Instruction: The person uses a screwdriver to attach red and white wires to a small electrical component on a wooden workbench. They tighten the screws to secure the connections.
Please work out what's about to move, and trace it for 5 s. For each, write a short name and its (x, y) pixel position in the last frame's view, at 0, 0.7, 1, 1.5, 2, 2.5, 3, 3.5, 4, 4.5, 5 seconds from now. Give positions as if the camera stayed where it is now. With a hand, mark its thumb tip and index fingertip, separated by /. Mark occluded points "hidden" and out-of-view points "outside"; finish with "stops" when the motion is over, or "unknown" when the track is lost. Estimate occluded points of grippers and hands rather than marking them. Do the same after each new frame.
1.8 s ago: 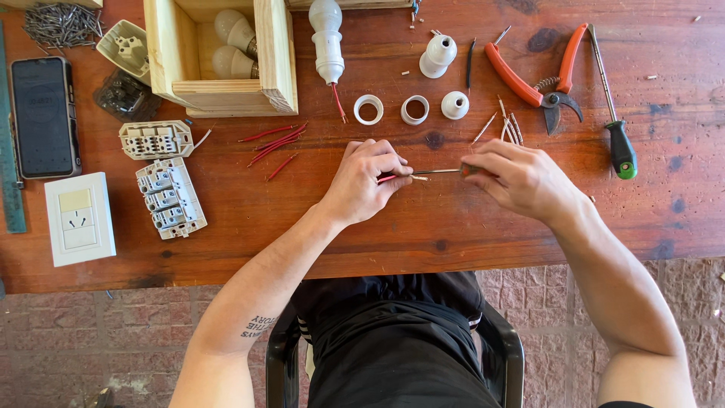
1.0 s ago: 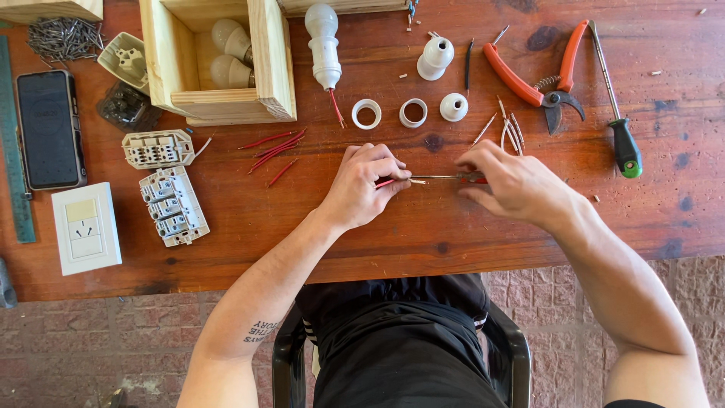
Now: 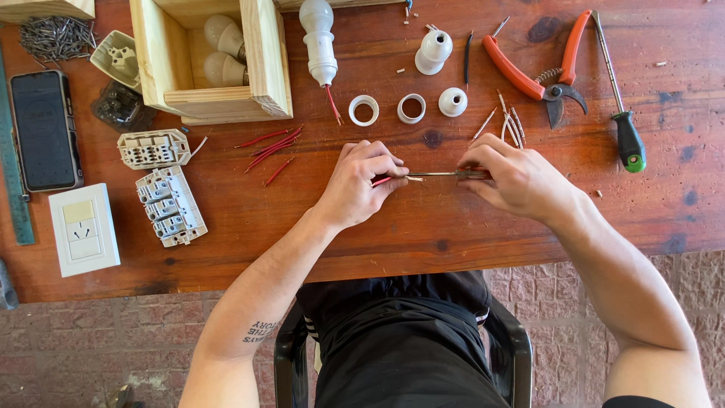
small red-handled screwdriver: (461, 173) (459, 173) (459, 178) (455, 175) (453, 181) (450, 177) (462, 192) (453, 163) (444, 166) (441, 163) (448, 170)
left hand: (408, 181)/(403, 178) (404, 181)/(402, 174) (404, 181)/(402, 174) (403, 182)/(400, 174) (405, 181)/(401, 176) (405, 183)/(402, 173) (408, 182)/(403, 172) (405, 187)/(405, 163) (400, 184)/(403, 160) (400, 183)/(405, 161) (403, 180)/(401, 148)
right hand: (464, 185)/(463, 161) (467, 183)/(464, 163) (456, 183)/(455, 177) (449, 181)/(446, 172) (434, 178)/(455, 201) (444, 176)/(443, 178) (421, 181)/(443, 201) (441, 161)/(442, 151) (408, 180)/(411, 169) (411, 174)/(407, 169) (403, 173)/(402, 149)

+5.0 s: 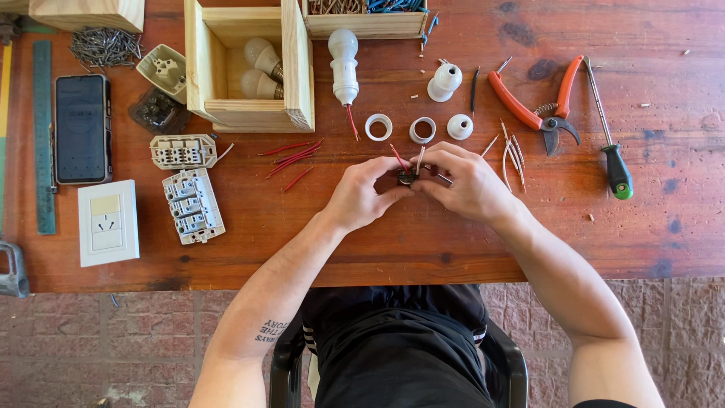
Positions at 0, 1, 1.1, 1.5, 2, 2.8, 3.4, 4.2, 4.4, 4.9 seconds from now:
lamp socket core with red and white wires: (407, 176) (400, 196) (401, 197) (396, 205) (393, 204) (392, 204) (393, 209) stops
small red-handled screwdriver: (455, 184) (462, 191) (468, 193) (463, 210) (452, 203) (453, 204) (451, 203) (451, 213) stops
left hand: (413, 192)/(413, 162) (414, 218)/(401, 183) (406, 210)/(407, 187) (403, 213)/(401, 200) (402, 209)/(401, 202) (406, 212)/(402, 198) (395, 215)/(394, 204) (395, 213)/(392, 210) (397, 213)/(394, 206) (395, 217)/(394, 201)
right hand: (414, 184)/(415, 162) (469, 203)/(469, 186) (473, 206)/(471, 187) (467, 217)/(467, 204) (457, 204)/(457, 201) (448, 198)/(461, 219) (455, 206)/(455, 193) (449, 221)/(460, 213) (444, 204)/(466, 226) (453, 208)/(458, 212)

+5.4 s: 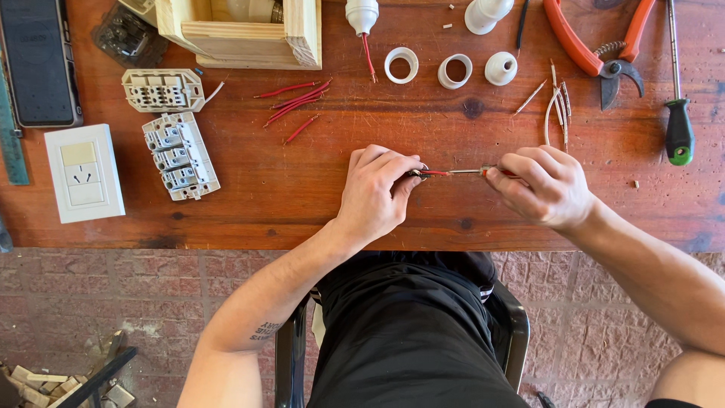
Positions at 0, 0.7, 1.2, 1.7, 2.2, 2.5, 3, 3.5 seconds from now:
lamp socket core with red and white wires: (418, 173) (414, 174) (420, 175) (411, 174) (383, 159) (403, 120) (411, 92) (423, 106)
small red-handled screwdriver: (487, 170) (482, 179) (485, 182) (501, 144) (497, 149) (502, 145) stops
small white socket cap: (501, 68) (501, 68) (501, 68) (501, 68) (501, 68) (501, 68) (501, 60) (475, 86)
left hand: (420, 178)/(422, 169) (417, 176)/(419, 169) (422, 177)/(425, 172) (412, 173)/(420, 165) (380, 142)/(403, 136) (422, 115)/(430, 114) (449, 91)/(443, 79) (445, 94)/(450, 82)
right hand: (497, 176)/(494, 176) (478, 189)/(491, 179) (473, 175)/(499, 201) (492, 152)/(511, 143) (471, 146)/(484, 132) (502, 87)/(521, 41) (490, 84)/(503, 40) (483, 104)/(477, 65)

